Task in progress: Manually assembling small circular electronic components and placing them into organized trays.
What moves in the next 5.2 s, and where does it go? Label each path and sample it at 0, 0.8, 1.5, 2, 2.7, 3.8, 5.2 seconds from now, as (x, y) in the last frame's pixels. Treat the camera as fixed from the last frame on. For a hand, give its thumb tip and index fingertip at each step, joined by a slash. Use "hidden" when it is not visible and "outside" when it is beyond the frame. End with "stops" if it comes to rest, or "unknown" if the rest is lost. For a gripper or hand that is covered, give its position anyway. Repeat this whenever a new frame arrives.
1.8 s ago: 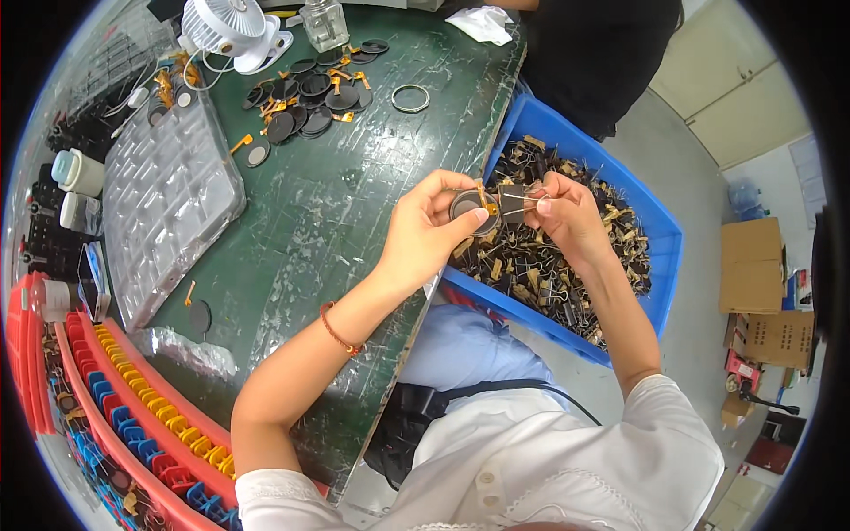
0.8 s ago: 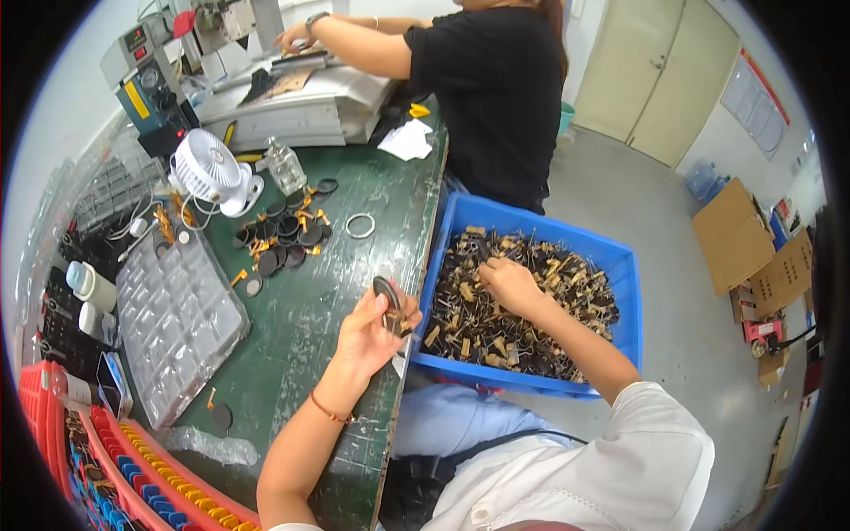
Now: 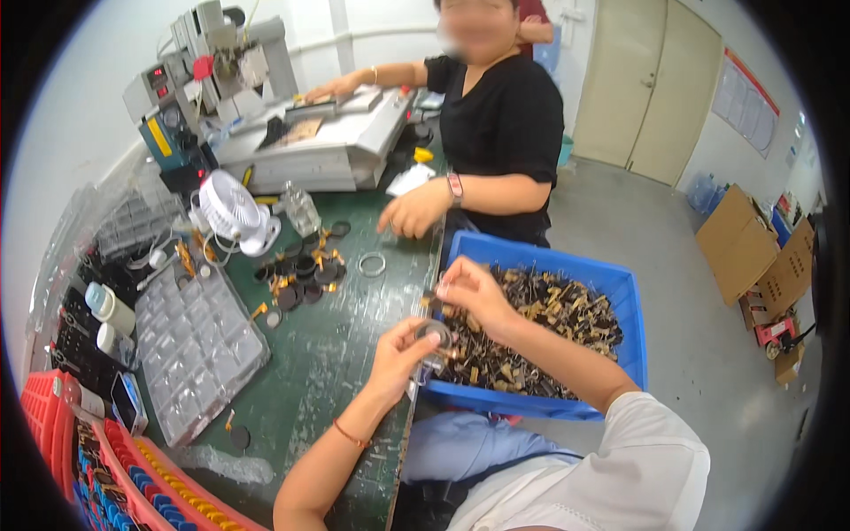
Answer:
black disc assembly in metal ring: (433, 337) (411, 290) (361, 395) outside outside outside hidden
black binder clip: (437, 360) hidden hidden outside outside hidden hidden
left hand: (435, 335)/(440, 324) (418, 306)/(404, 293) (375, 387)/(366, 382) outside outside outside unknown
right hand: (439, 289)/(444, 284) (416, 264)/(415, 273) (362, 339)/(363, 347) (415, 469)/(355, 444) outside (386, 307)/(368, 297) (270, 285)/(238, 263)

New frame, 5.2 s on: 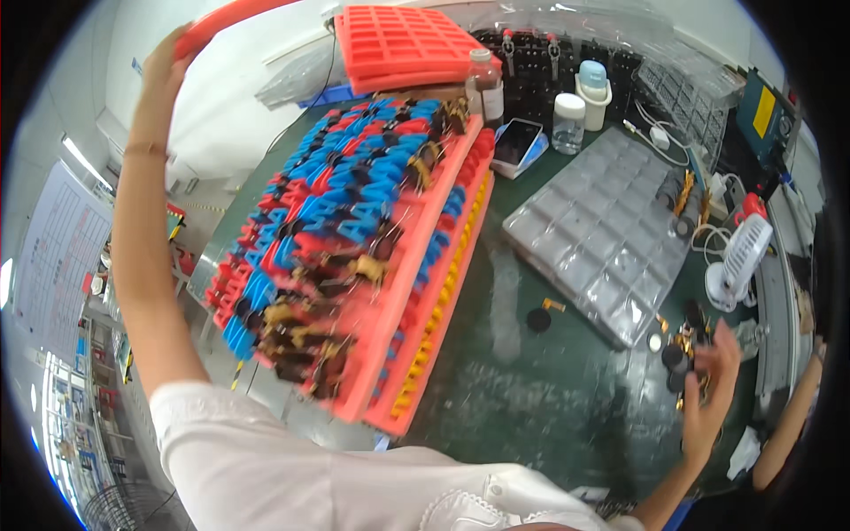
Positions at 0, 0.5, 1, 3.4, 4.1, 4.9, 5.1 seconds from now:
pink foam compartment tray: (236, 13) (208, 276) (245, 270) (317, 223) stops
thin metal ring: (693, 439) (693, 439) (693, 439) (693, 439) (658, 436) (628, 445) (627, 446)
black disc with orange flex cable: hidden hidden hidden hidden hidden (685, 417) (664, 441)
left hand: (189, 24)/(190, 27) (180, 302)/(166, 275) (190, 314)/(181, 294) outside (645, 409)/(651, 427) (637, 442)/(650, 436) (645, 431)/(650, 443)
right hand: (690, 379)/(711, 340) (317, 432)/(332, 291) (318, 405)/(313, 332) unknown

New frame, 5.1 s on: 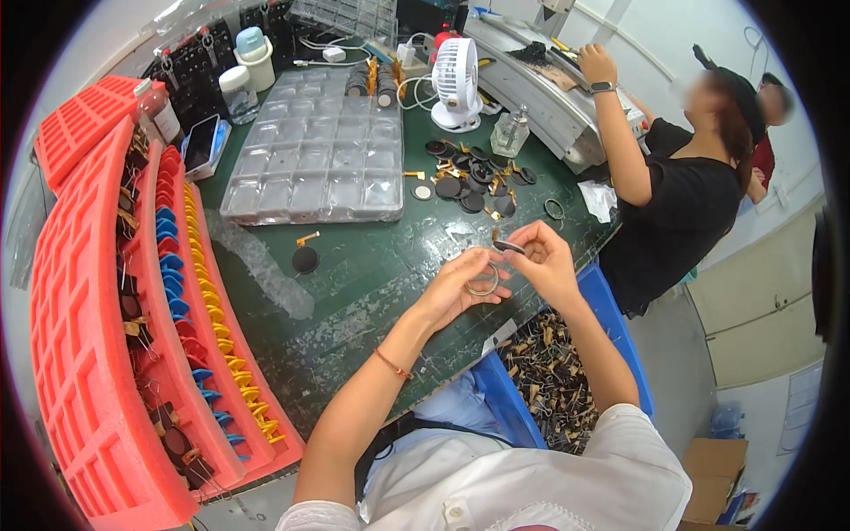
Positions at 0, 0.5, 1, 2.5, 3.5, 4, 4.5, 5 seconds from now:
thin metal ring: (482, 279) (479, 274) (480, 270) (465, 287) (477, 270) (478, 269) (476, 276) (481, 276)
black disc with orange flex cable: (509, 246) (496, 254) (527, 238) (489, 298) (495, 267) (496, 263) (500, 268) (485, 278)
left hand: (482, 254)/(499, 259) (490, 259)/(498, 261) (492, 287)/(500, 244) (467, 302)/(470, 266) (484, 297)/(484, 247) (486, 294)/(488, 249) (486, 299)/(485, 260) (484, 301)/(493, 259)
right hand: (509, 255)/(514, 247) (493, 287)/(512, 259) (526, 250)/(532, 240) (508, 304)/(507, 293) (508, 270)/(511, 265) (508, 269)/(513, 265) (516, 271)/(520, 265) (501, 277)/(503, 273)

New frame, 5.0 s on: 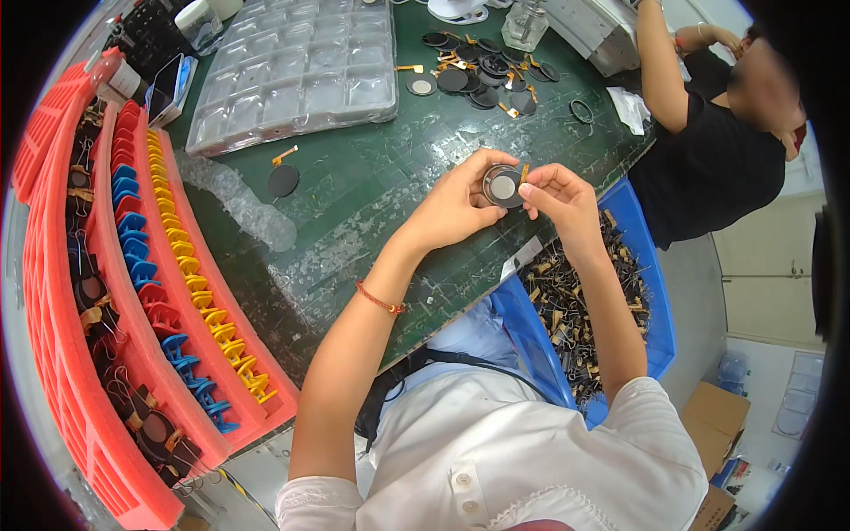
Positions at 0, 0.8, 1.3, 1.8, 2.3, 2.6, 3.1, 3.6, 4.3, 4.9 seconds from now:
thin metal ring: (499, 185) (503, 190) (505, 190) (502, 192) (506, 192) (505, 198) (500, 188) (460, 136) (458, 151) (469, 168)
black disc with orange flex cable: (505, 187) (504, 191) (504, 191) (503, 192) (508, 192) (505, 198) (500, 188) (460, 136) (458, 151) (469, 168)
left hand: (503, 214)/(514, 163) (501, 218)/(517, 172) (501, 216)/(517, 173) (502, 219)/(516, 176) (503, 217)/(518, 176) (507, 210)/(521, 182) (495, 194)/(517, 175) (471, 135)/(470, 110) (450, 127)/(467, 121) (463, 136)/(502, 137)

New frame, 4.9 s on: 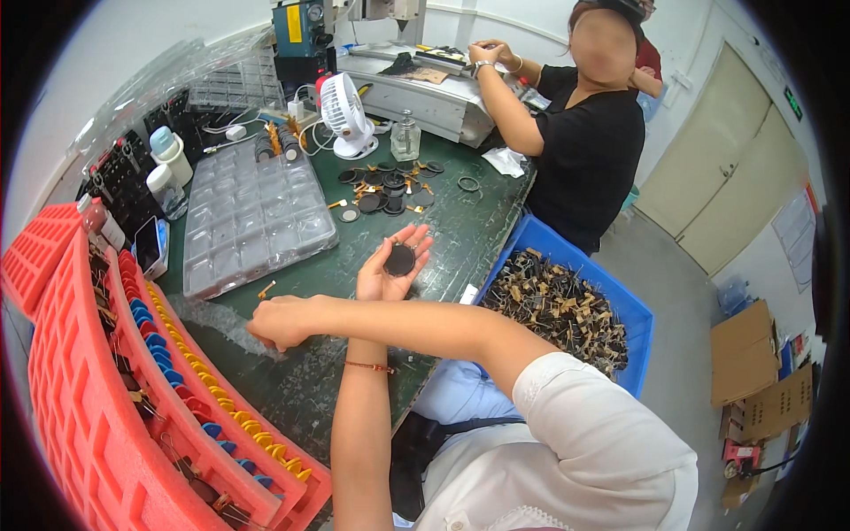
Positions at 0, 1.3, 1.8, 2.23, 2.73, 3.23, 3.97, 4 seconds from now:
thin metal ring: (398, 259) (406, 265) (406, 270) (415, 265) (479, 291) (525, 310) (541, 318) (539, 315)
black disc with orange flex cable: (398, 259) (406, 265) (406, 270) (415, 265) (479, 291) (525, 310) (541, 318) (539, 315)
left hand: (385, 237)/(412, 228) (392, 239)/(424, 234) (395, 242)/(426, 238) (406, 243)/(431, 233) (547, 324)/(554, 316) (534, 316)/(537, 308) (555, 327)/(554, 323) (553, 325)/(553, 321)
right hand: (282, 347)/(275, 339) (420, 258)/(422, 251) (420, 261)/(424, 254) (542, 253)/(551, 263) (538, 355)/(550, 341) (541, 366)/(547, 358) (573, 347)/(565, 343) (571, 343)/(562, 339)

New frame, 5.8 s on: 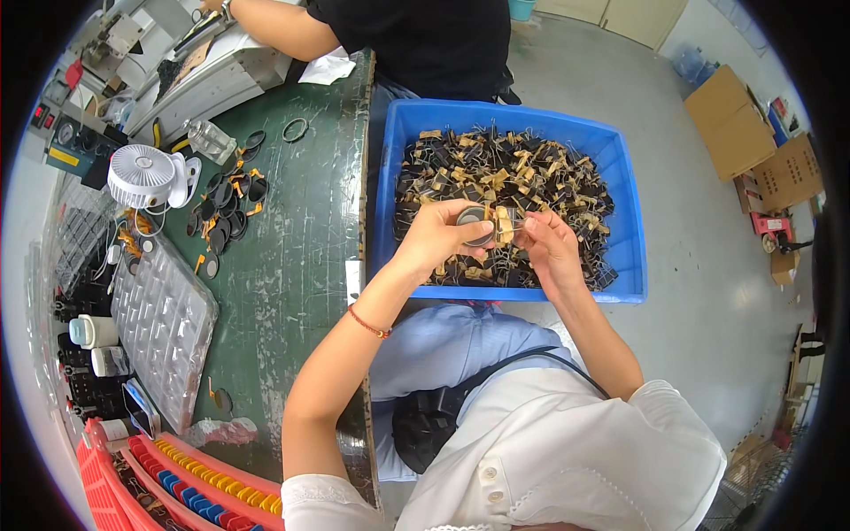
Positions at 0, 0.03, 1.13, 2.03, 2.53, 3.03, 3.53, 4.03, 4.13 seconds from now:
thin metal ring: (474, 226) (475, 226) (460, 204) (480, 215) (477, 232) (473, 219) (445, 229) (472, 231) (474, 208)
black disc with orange flex cable: (474, 226) (475, 226) (460, 204) (480, 215) (477, 232) (473, 219) (445, 229) (472, 231) (474, 208)
binder clip with tan tape: (505, 224) (504, 223) (486, 210) (451, 248) (463, 254) hidden hidden hidden hidden
black binder clip: hidden hidden hidden (526, 201) (501, 217) (492, 217) (463, 228) hidden hidden
left hand: (490, 225)/(493, 216) (489, 223)/(491, 214) (478, 211)/(471, 199) (482, 225)/(487, 214) (490, 227)/(488, 232) (484, 231)/(479, 235) (461, 234)/(457, 235) (500, 239)/(480, 242) (505, 241)/(472, 235)
right hand: (528, 222)/(529, 218) (528, 221)/(530, 218) (535, 245)/(538, 228) (527, 191)/(531, 183) (517, 203)/(533, 214) (502, 213)/(513, 215) (593, 270)/(616, 239) (583, 382)/(581, 367) (596, 363)/(596, 349)

